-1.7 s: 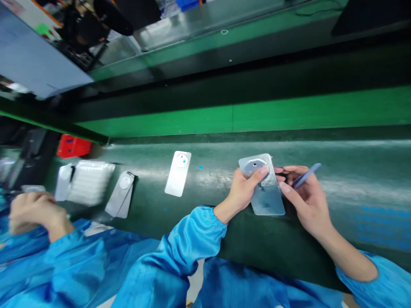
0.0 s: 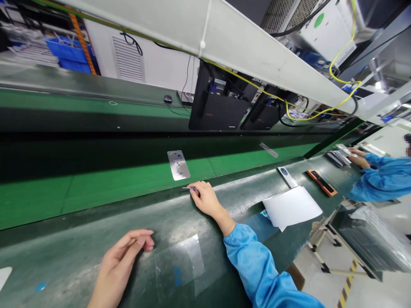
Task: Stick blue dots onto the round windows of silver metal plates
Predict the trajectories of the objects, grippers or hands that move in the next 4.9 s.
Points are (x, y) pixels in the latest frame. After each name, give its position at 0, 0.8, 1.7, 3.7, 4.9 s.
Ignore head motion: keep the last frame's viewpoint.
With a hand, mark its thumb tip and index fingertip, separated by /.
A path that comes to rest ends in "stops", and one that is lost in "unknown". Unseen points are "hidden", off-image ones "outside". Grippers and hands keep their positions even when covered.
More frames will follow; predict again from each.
silver metal plate with round window: (269, 151) (269, 151) (269, 151) (151, 252) (142, 288)
pale blue tweezers: (191, 189) (192, 189) (192, 189) (180, 224) (201, 245)
left hand: (145, 236)/(150, 236) (146, 236)/(151, 236) (146, 236)/(151, 237) (149, 247)/(160, 218) (166, 264)/(174, 252)
right hand: (191, 190)/(186, 189) (191, 190)/(187, 190) (191, 190)/(186, 191) (171, 225)/(181, 223) (190, 258)/(194, 259)

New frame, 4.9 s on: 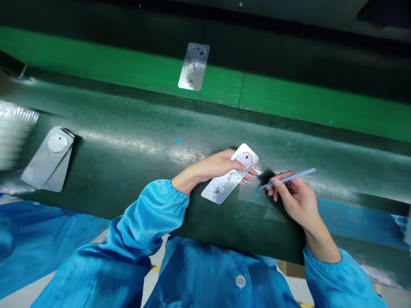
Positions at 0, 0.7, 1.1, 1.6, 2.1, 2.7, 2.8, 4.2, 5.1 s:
silver metal plate with round window: (230, 175) (231, 174) (241, 179) (242, 183) (246, 183) (349, 179) (363, 182) (334, 196) hidden
pale blue tweezers: (288, 179) (289, 179) (318, 166) (307, 161) (309, 161) (280, 153) (274, 154) (278, 161) (240, 170)
small blue dot sticker: hidden (258, 190) (267, 177) (263, 174) (265, 174) (268, 156) (271, 155) (289, 167) hidden
left hand: (249, 171)/(257, 167) (252, 172)/(257, 167) (268, 178)/(265, 172) (270, 187)/(270, 176) (272, 188)/(270, 177) (263, 164)/(250, 142) (263, 165)/(248, 140) (266, 175)/(254, 164) (258, 103)/(244, 101)
right hand: (272, 181)/(270, 184) (274, 181)/(271, 184) (304, 166)/(296, 173) (292, 159)/(288, 168) (291, 159)/(285, 167) (269, 155)/(263, 151) (258, 158)/(256, 151) (261, 166)/(260, 165) (223, 172)/(234, 173)

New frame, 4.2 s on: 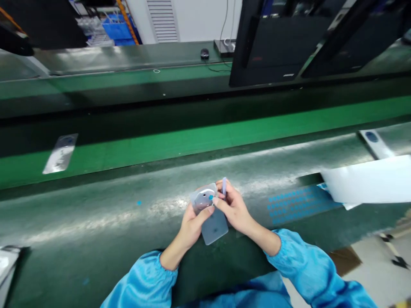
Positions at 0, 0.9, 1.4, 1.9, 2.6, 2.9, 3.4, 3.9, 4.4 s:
silver metal plate with round window: (210, 214) (193, 195) (186, 190) (179, 212) (147, 251) (166, 216) (186, 137) stops
pale blue tweezers: (224, 187) (205, 207) (204, 205) (216, 219) (216, 243) (228, 206) (239, 151) (234, 159) (235, 160)
small blue dot sticker: (211, 198) hidden hidden hidden hidden (166, 185) (185, 124) stops
left hand: (216, 205)/(212, 197) (184, 160)/(182, 158) unknown
right hand: (212, 198)/(215, 196) (189, 216)/(202, 212) (187, 215)/(200, 208) (205, 221)/(205, 225) (205, 236)/(208, 243) (212, 209)/(216, 217) (234, 152)/(234, 155) (232, 162)/(229, 161) (233, 163)/(231, 162)

